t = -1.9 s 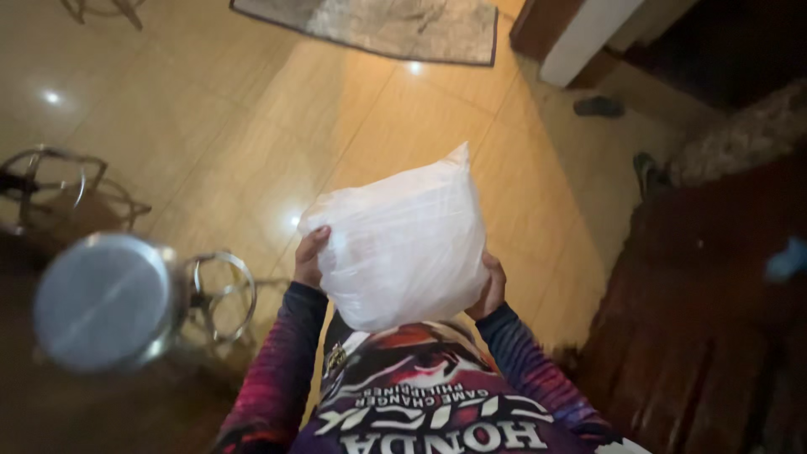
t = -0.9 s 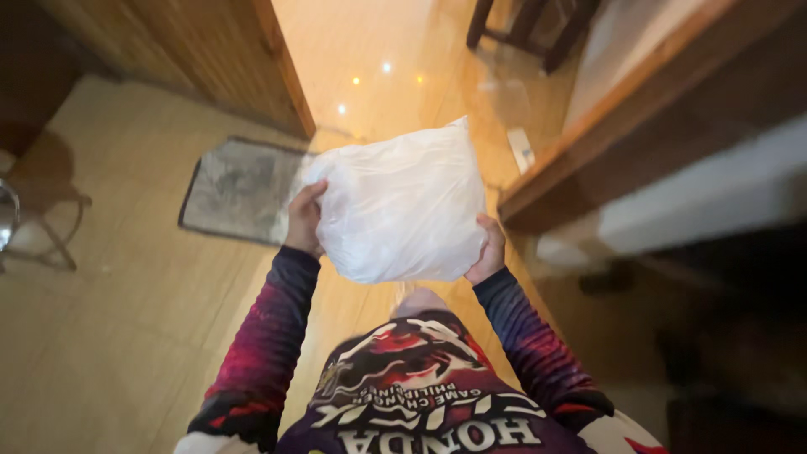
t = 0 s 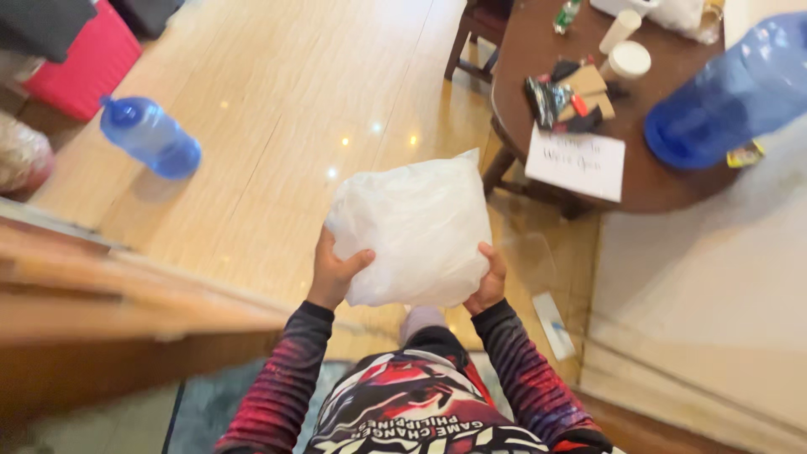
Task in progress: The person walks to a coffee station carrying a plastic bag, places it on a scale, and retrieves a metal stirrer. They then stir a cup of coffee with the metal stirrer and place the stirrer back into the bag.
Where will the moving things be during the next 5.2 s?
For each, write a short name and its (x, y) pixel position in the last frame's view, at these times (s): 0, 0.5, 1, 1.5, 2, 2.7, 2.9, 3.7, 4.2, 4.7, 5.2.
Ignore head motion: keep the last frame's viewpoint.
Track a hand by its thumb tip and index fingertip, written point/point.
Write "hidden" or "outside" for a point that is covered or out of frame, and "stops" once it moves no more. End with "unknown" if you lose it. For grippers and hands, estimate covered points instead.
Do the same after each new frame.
white plastic bag: (412, 232) (409, 216) (468, 158) (466, 141) (457, 132) (465, 138) (459, 139) (498, 130) (589, 155) (599, 279) (586, 298)
left hand: (372, 252)/(353, 211) (378, 246)/(348, 209) (435, 180)/(408, 149) (437, 162)/(410, 132) (427, 157)/(399, 131) (433, 159)/(406, 125) (430, 167)/(404, 137) (453, 146)/(440, 111) (532, 165)/(527, 121) (539, 272)/(554, 212) (532, 313)/(539, 246)
right hand: (484, 244)/(457, 224) (482, 216)/(452, 205) (535, 164)/(502, 158) (534, 143)/(503, 143) (526, 126)/(495, 126) (536, 139)/(504, 137) (532, 137)/(499, 137) (574, 153)/(544, 143) (673, 202)/(636, 182) (687, 352)/(651, 303) (687, 349)/(640, 301)

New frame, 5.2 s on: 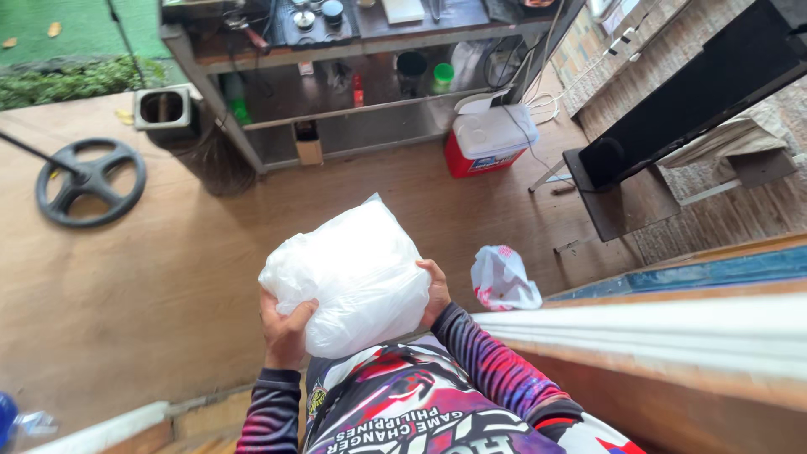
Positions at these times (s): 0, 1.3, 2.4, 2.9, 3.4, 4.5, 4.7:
white plastic bag: (348, 276) outside outside outside outside outside outside
left hand: (312, 302)/(289, 267) outside outside outside outside outside outside
right hand: (422, 261)/(391, 260) outside outside outside outside outside outside

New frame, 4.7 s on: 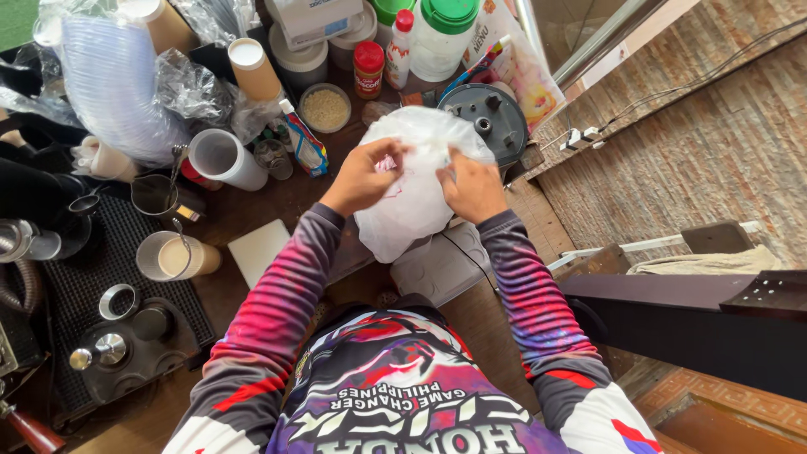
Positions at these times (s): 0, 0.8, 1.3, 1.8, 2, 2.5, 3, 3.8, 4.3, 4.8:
white plastic bag: (416, 179) (407, 170) (402, 173) (403, 171) (400, 169) (398, 173) (402, 177) stops
left hand: (398, 171)/(396, 166) (387, 178)/(401, 165) (385, 150)/(398, 151) (385, 161)/(391, 145) (381, 148)/(392, 147) (400, 159)/(406, 125) (404, 144)/(402, 135) (404, 158)/(393, 146) (408, 161)/(403, 162) (413, 163)/(408, 167)
right hand: (443, 169)/(447, 147) (428, 179)/(434, 172) (415, 170)/(424, 160) (458, 123)/(468, 132) (463, 140)/(469, 135) (408, 140)/(424, 133) (403, 155)/(405, 148) (427, 151)/(421, 164) (422, 158)/(418, 170) (433, 147)/(428, 156)

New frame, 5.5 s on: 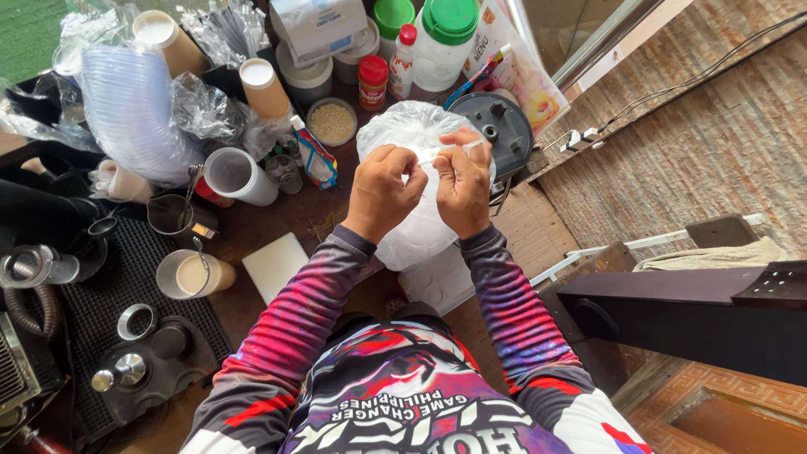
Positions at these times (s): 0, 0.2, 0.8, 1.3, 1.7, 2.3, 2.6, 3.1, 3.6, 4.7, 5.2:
left hand: (419, 169)/(412, 168) (416, 166)/(407, 168) (410, 165)/(410, 154) (424, 173)/(417, 162) (423, 174)/(423, 172) (425, 171)/(424, 167) (425, 174)/(428, 171) (430, 165)/(426, 161) (428, 184)/(428, 178) (309, 297)/(311, 285) (173, 329)/(167, 320)
right hand: (439, 158)/(438, 164) (434, 156)/(435, 162) (429, 163)/(428, 151) (441, 159)/(441, 157) (451, 156)/(454, 156) (440, 145)/(445, 141) (459, 131)/(452, 142) (474, 147)/(486, 137) (446, 171)/(458, 154) (348, 303)/(347, 299) (299, 279)/(296, 274)

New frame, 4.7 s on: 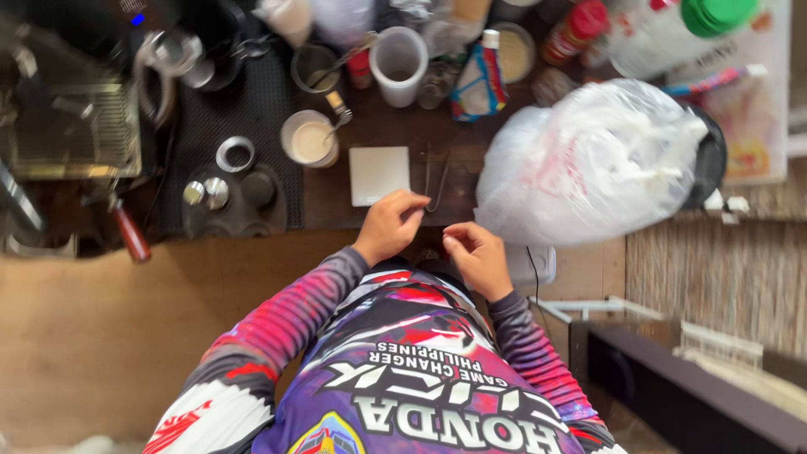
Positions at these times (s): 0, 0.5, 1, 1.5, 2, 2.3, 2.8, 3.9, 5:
white plastic bag: (588, 164) (588, 164) (588, 164) (588, 164) (588, 164) (594, 168) (597, 162) (599, 157) (611, 154)
left hand: (418, 212)/(425, 202) (300, 176)/(298, 164) (303, 6)/outside (309, 4)/outside (595, 183)/(631, 147) (624, 166)/(628, 169) (644, 206)/(608, 189) (678, 178)/(639, 200) (622, 183)/(615, 165)
right hand: (448, 237)/(447, 233) (412, 188)/(409, 182) (406, 200)/(409, 195) (415, 198)/(418, 193) (651, 218)/(702, 189) (649, 192)/(659, 170) (643, 194)/(649, 184) (659, 195)/(664, 223) (711, 206)/(702, 183)

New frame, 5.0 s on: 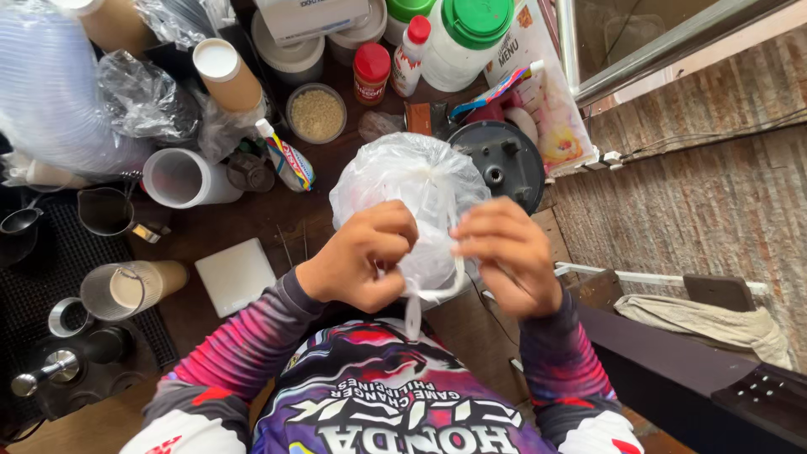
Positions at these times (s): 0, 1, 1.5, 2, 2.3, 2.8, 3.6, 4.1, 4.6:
left hand: (392, 272)/(373, 261) (362, 260)/(370, 257) (442, 262)/(444, 245) (389, 226)/(384, 238) (406, 260)/(415, 266) (408, 252)/(380, 271) (428, 247)/(398, 245) (403, 205)/(399, 189) (422, 202)/(432, 194)
right hand: (481, 265)/(458, 250) (447, 293)/(432, 286) (447, 260)/(453, 257) (490, 225)/(479, 231) (455, 279)/(452, 260) (468, 251)/(459, 257) (531, 171)/(522, 190) (516, 214)/(496, 210) (447, 212)/(446, 198)

